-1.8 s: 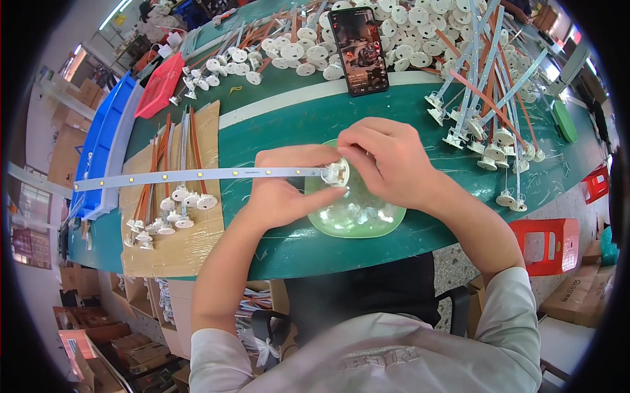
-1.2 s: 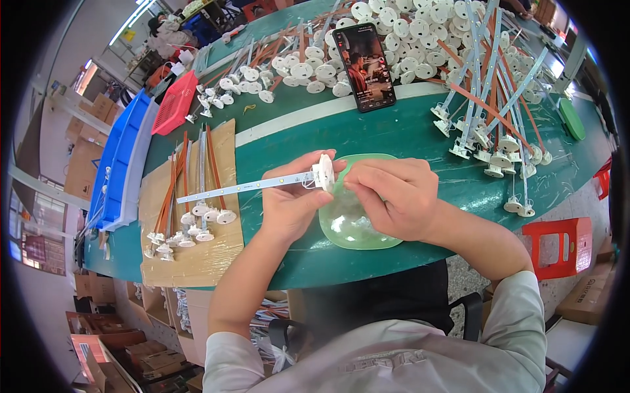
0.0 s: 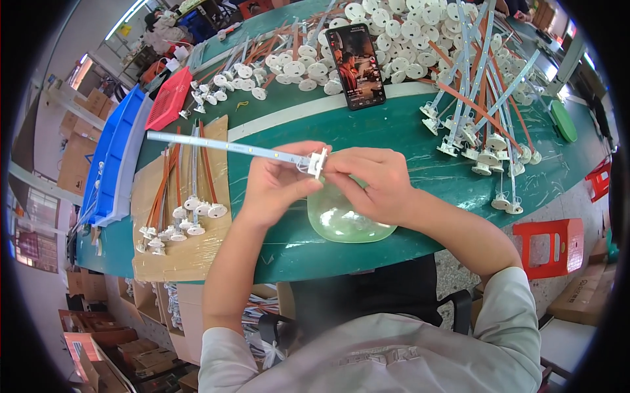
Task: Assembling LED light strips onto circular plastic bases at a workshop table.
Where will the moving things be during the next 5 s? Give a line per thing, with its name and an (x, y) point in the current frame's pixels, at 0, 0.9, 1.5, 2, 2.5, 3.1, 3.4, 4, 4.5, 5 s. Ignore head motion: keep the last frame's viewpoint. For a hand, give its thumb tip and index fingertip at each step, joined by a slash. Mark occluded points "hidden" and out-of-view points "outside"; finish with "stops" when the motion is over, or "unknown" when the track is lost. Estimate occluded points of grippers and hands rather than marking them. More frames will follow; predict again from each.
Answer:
LED strip with round white base: (486, 114) (486, 114) (493, 114) (581, 118) (298, 91) (276, 121) (283, 121) (232, 133) (235, 141) (233, 167)
left hand: (319, 187)/(317, 142) (223, 154)/(215, 142) (305, 160)/(304, 158) (308, 164)/(304, 162) (354, 183)/(365, 165) (329, 185)/(336, 146) (322, 184)/(332, 147) (300, 159)/(310, 143) (314, 176)/(315, 147) (338, 208)/(334, 164)
right hand: (332, 176)/(327, 169) (334, 208)/(332, 199) (526, 157)/(523, 140) (555, 135)/(557, 129) (339, 136)/(331, 122) (346, 178)/(331, 167) (345, 183)/(334, 172) (348, 201)/(343, 180) (349, 208)/(348, 203) (353, 151)/(350, 149)

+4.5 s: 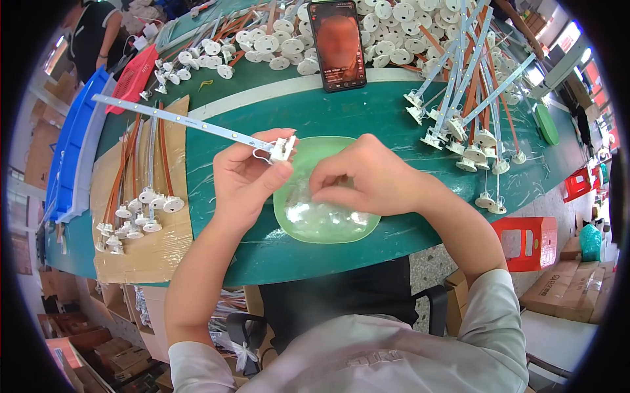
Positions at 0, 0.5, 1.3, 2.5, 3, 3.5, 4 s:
LED strip with round white base: (192, 123) (186, 155) (189, 158) (186, 152) (185, 161) (179, 182) (212, 167)
left hand: (284, 165)/(285, 130) (311, 203)/(308, 151) (321, 226)/(326, 175) (327, 210)/(324, 178) (323, 206)/(319, 172) (319, 198)/(314, 155) (297, 193)/(286, 130)
right hand: (324, 202)/(322, 197) (331, 136)/(328, 134) (325, 163)/(321, 158) (334, 164)/(333, 160) (331, 161)/(330, 156) (343, 140)/(342, 133) (327, 174)/(327, 170)

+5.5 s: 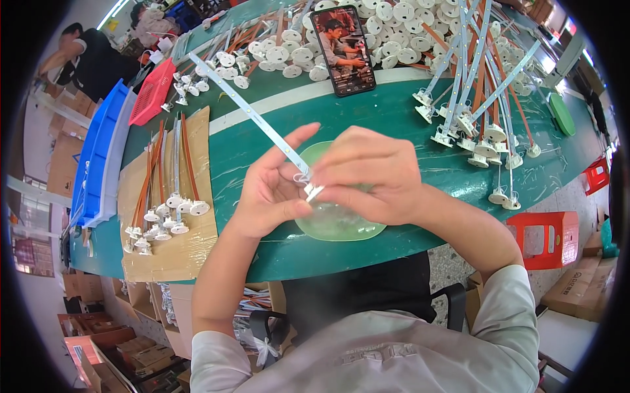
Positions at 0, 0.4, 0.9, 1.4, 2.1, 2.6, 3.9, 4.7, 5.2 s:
LED strip with round white base: (252, 115) (187, 102) (148, 181) hidden hidden hidden hidden hidden hidden
LED strip with round white base: (505, 84) (505, 84) (505, 84) (505, 84) (505, 84) (518, 71) (250, 114) (206, 139) (209, 139)
left hand: (312, 207)/(309, 125) (256, 151)/(235, 98) (144, 192)/(140, 192) (272, 137)/(259, 131) (279, 135)/(272, 143) (282, 140)/(279, 143) (298, 189)/(298, 148) (300, 167)/(283, 139) (304, 176)/(294, 142)
right hand: (327, 178)/(324, 167) (336, 142)/(332, 143) (346, 129)/(348, 128) (353, 113)/(359, 120) (513, 70)/(518, 87) (526, 54)/(519, 56) (325, 178)/(312, 169) (330, 208)/(325, 201) (327, 164)/(326, 163)

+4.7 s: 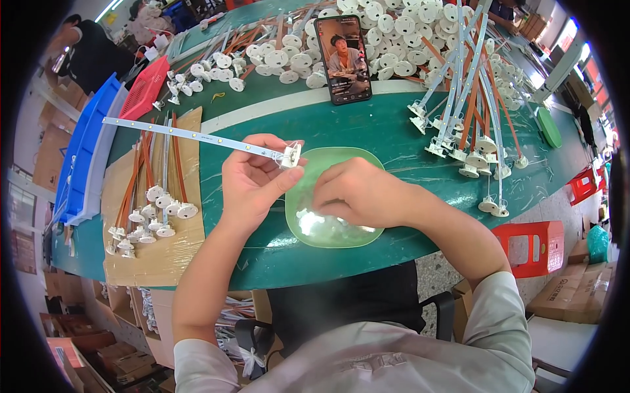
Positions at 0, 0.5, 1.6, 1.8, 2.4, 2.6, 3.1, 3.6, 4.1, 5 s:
LED strip with round white base: (202, 138) (205, 138) (226, 173) (231, 172) (227, 167) (226, 168) (154, 99) (138, 167) hidden hidden
LED strip with round white base: (505, 110) (505, 110) (505, 110) (505, 110) (505, 110) (505, 110) (505, 110) (505, 110) (505, 110) (525, 97)
left hand: (298, 171)/(281, 142) (302, 180)/(293, 145) (302, 193)/(294, 135) (294, 198)/(292, 137) (300, 207)/(305, 149) (292, 213)/(299, 150) (192, 115)/(198, 103) (146, 186)/(133, 184) (281, 130)/(277, 117) (281, 147)/(281, 143)
right hand: (325, 214)/(320, 208) (327, 169)/(325, 168) (322, 178)/(320, 169) (320, 188)/(319, 179) (320, 194)/(314, 189) (320, 192)/(316, 188) (325, 191)/(327, 182) (324, 195)/(316, 188) (395, 232)/(420, 231) (537, 149)/(540, 143)

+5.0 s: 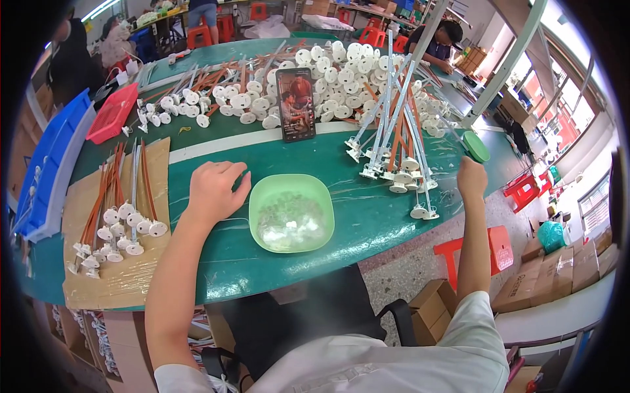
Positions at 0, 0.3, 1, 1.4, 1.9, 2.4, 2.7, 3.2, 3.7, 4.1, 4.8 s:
LED strip with round white base: (448, 124) (468, 132) (230, 116) (232, 128) (232, 129) (236, 129) (232, 125) (233, 127) (238, 125) (235, 125) (249, 123)
left hand: (244, 174)/(244, 170) (259, 181)/(260, 168) (267, 184)/(278, 174) (269, 200)/(276, 184) (268, 203)/(270, 190) (269, 200)/(273, 186) (267, 195)/(278, 177) (278, 210)/(280, 182) (273, 199)/(283, 181) (276, 196)/(284, 179) (270, 198)/(282, 182)
right hand: (463, 164)/(464, 159) (447, 145)/(442, 139) (277, 186)/(274, 170) (287, 190)/(283, 180) (285, 193)/(281, 183) (286, 191)/(282, 179) (288, 189)/(289, 175) (286, 196)/(292, 181) (290, 192)/(290, 179) (287, 190)/(291, 175) (294, 189)/(292, 173)

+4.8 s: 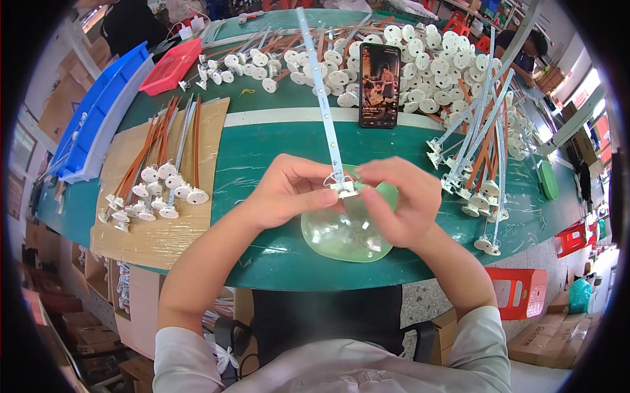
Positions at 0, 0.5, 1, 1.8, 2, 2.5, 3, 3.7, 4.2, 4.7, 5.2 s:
LED strip with round white base: (322, 98) (330, 101) (326, 103) (337, 107) (337, 107) (338, 108) (337, 107) (314, 95) (309, 93) (320, 96) (321, 98)
left hand: (332, 197)/(350, 178) (333, 212)/(349, 153) (328, 216)/(353, 161) (330, 218)/(356, 166) (330, 221)/(354, 167) (329, 223)/(354, 169) (330, 220)/(354, 168) (339, 202)/(348, 160) (334, 204)/(346, 157) (335, 214)/(349, 165) (338, 217)/(350, 168)
right hand: (363, 190)/(365, 173) (354, 198)/(352, 191) (355, 195)/(358, 189) (353, 204)/(352, 196) (353, 204)/(349, 200) (353, 209)/(349, 204) (353, 207)/(349, 199) (357, 196)/(365, 187) (357, 196)/(363, 181) (357, 193)/(349, 185) (358, 190)/(353, 186)

